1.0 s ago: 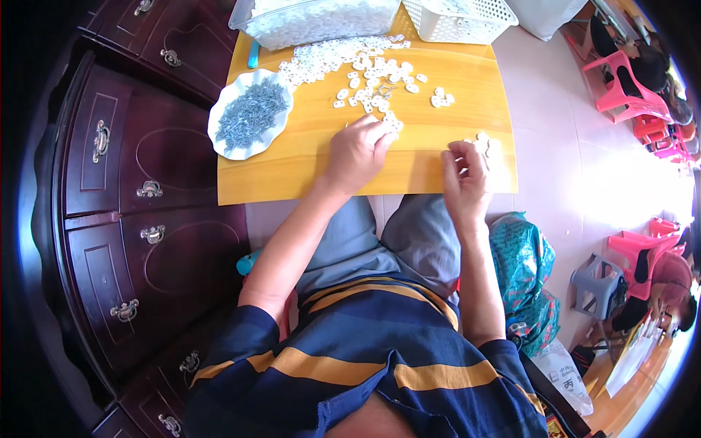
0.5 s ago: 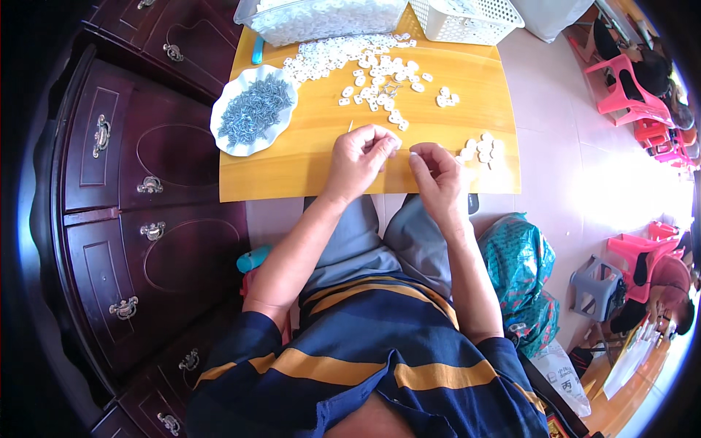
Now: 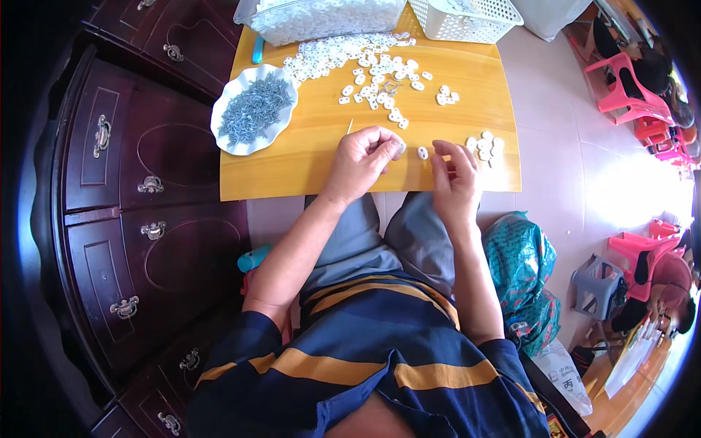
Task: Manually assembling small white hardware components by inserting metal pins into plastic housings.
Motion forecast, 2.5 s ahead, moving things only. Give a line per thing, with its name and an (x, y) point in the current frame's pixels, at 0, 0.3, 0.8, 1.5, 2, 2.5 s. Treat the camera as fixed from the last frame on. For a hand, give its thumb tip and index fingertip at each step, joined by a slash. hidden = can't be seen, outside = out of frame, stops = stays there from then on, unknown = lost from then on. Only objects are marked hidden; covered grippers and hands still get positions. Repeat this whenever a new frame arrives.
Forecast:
small white plastic housing: (401, 147) (424, 165) (431, 181) (430, 177) (422, 182) (408, 200)
left hand: (399, 143)/(401, 147) (420, 160)/(420, 165) (399, 110)/(398, 105) (391, 90)/(389, 91) (426, 150)/(422, 152) (404, 189)/(399, 190)
right hand: (435, 158)/(435, 147) (423, 171)/(426, 164) (433, 180)/(435, 178) (432, 177)/(429, 170) (431, 172)/(422, 173) (412, 187)/(403, 193)

